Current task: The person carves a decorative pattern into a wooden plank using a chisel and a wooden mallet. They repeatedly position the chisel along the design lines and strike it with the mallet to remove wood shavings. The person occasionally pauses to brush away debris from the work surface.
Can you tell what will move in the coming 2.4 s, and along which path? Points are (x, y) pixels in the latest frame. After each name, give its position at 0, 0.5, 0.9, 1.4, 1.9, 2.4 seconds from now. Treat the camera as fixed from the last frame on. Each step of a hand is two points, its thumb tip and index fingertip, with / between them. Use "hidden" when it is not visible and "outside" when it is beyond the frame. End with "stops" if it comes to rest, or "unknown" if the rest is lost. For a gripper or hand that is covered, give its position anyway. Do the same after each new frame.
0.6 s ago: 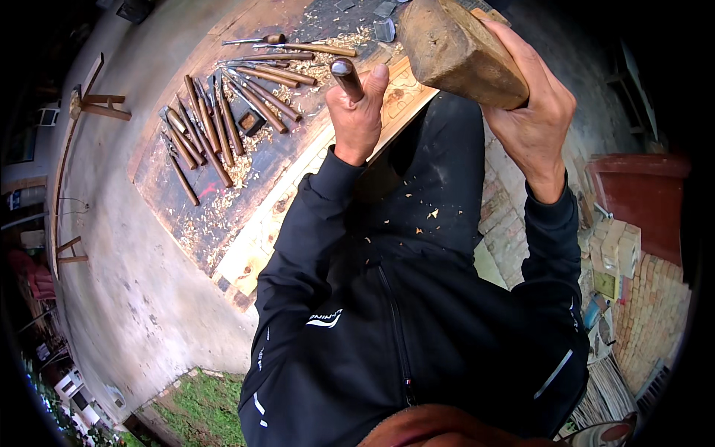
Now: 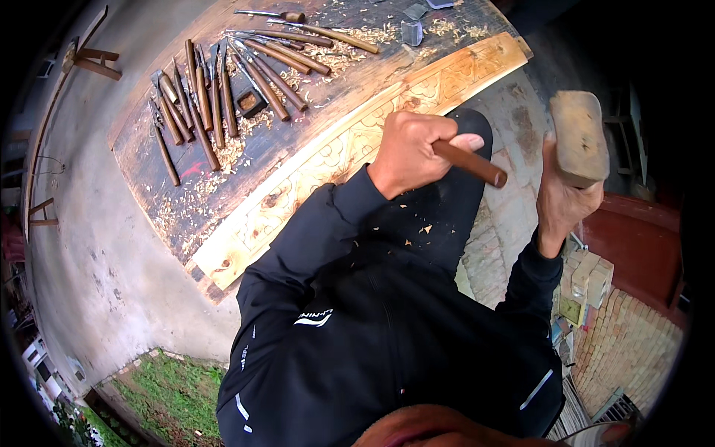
chisel with dark brown wooden handle: (449, 153) (434, 204) (436, 196) (461, 175) (463, 138) (462, 137)
wooden mallet: (578, 141) (500, 165) (503, 164) (506, 161) (657, 243) (577, 141)
left hand: (478, 147)/(436, 153) (474, 212)/(433, 198) (474, 200)/(433, 188) (492, 166)/(456, 167) (480, 111)/(451, 132) (475, 108)/(451, 131)
right hand: (546, 135)/(569, 120) (495, 165)/(479, 151) (498, 167)/(480, 151) (499, 166)/(486, 151) (667, 235)/(680, 213) (580, 148)/(600, 137)

